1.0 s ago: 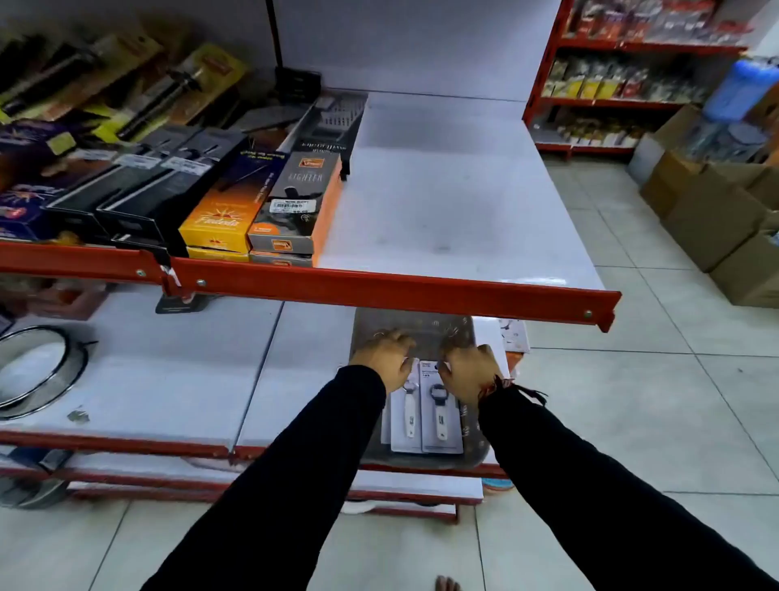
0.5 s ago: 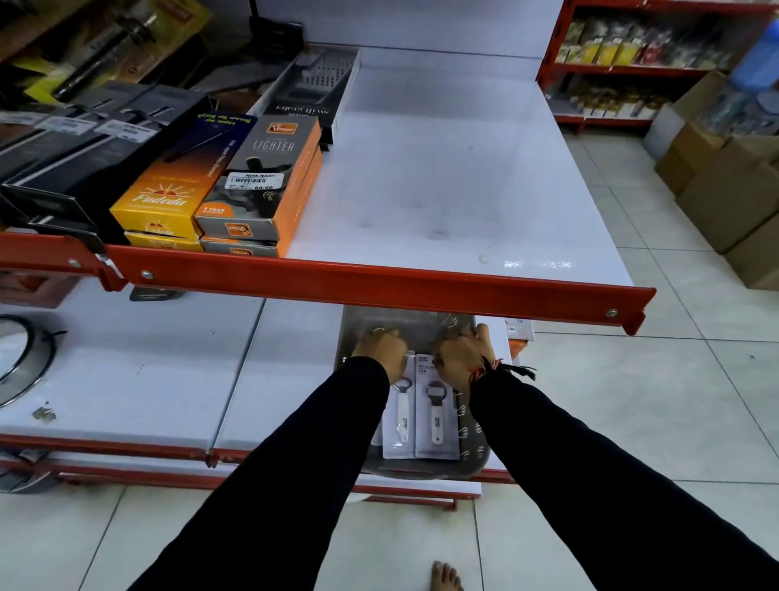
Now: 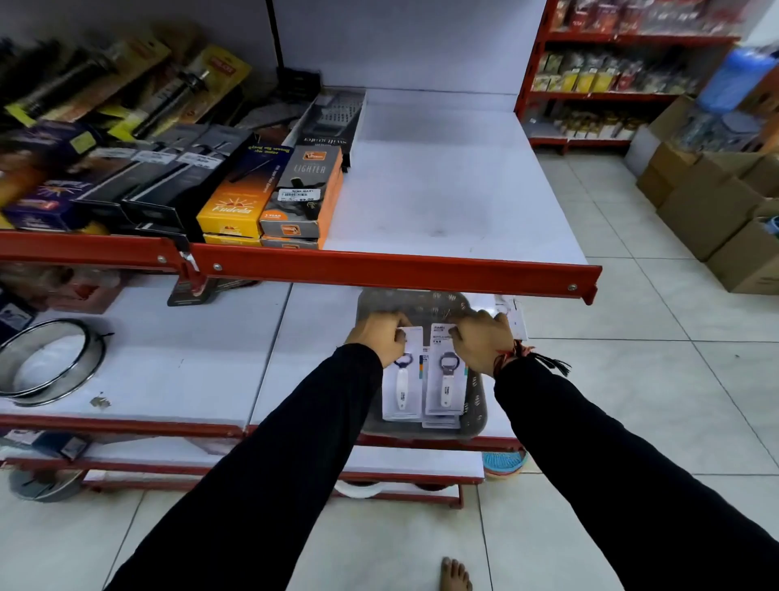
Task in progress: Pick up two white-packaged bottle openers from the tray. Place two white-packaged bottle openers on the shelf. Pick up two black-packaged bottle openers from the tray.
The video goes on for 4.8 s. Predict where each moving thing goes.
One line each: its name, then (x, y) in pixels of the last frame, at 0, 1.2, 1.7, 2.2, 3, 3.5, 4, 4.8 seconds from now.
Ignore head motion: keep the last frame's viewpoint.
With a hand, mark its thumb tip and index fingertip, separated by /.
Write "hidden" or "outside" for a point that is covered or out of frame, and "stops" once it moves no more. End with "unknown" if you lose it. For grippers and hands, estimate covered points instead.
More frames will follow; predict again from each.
white-handled bottle opener pack: (403, 375) (381, 176) (375, 208) (380, 224) (377, 216) stops
white-handled bottle opener pack: (447, 372) (454, 180) (434, 216) (432, 229) stops
black-handled bottle opener pack: hidden (438, 389) (438, 389) (438, 389) (438, 389) (438, 389) (439, 389) (461, 389)
left hand: (395, 331)/(404, 330) (371, 105)/(384, 119) (366, 151)/(369, 155) (376, 166)/(372, 180) (414, 317)/(400, 320) (397, 347)/(396, 337) (399, 356)/(402, 340) (385, 338)/(397, 314)
right hand: (457, 330)/(456, 328) (471, 112)/(469, 123) (457, 165)/(457, 178) (440, 171)/(440, 175) (441, 304)/(456, 324) (443, 352)/(439, 337) (438, 352)/(440, 341) (470, 338)/(453, 318)

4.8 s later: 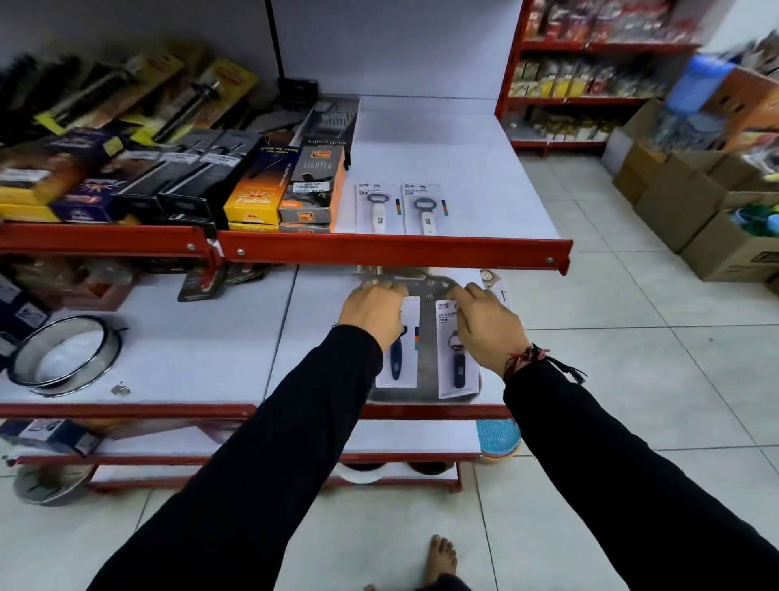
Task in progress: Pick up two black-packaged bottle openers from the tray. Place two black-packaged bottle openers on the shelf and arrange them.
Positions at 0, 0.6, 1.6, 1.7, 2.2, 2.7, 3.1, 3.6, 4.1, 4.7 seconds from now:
white-handled bottle opener pack: (379, 211) (379, 211) (379, 211) (379, 211) (379, 211) (383, 206) (381, 199) (395, 166) (395, 166) hidden
black-handled bottle opener pack: (399, 344) (453, 219) (475, 212) (474, 213) (475, 216) (475, 216) (475, 216) (475, 216) (477, 214) (466, 214)
black-handled bottle opener pack: (458, 350) (546, 204) (524, 215) (524, 215) (523, 219) (523, 219) (523, 219) (523, 219) (523, 217) (512, 215)
left hand: (390, 311)/(399, 292) (433, 148)/(455, 135) (461, 174)/(474, 175) (461, 180)/(472, 181) (414, 178)/(411, 167) (388, 234)/(382, 193) (381, 232)/(381, 192) (431, 202)/(416, 171) (494, 231)/(477, 202) (483, 227)/(466, 201)
right hand: (464, 308)/(448, 293) (568, 134)/(548, 128) (518, 171)/(504, 175) (518, 173)/(504, 178) (469, 168)/(464, 166) (426, 225)/(423, 199) (418, 227)/(416, 202) (464, 193)/(460, 176) (526, 224)/(517, 201) (513, 220)/(506, 198)

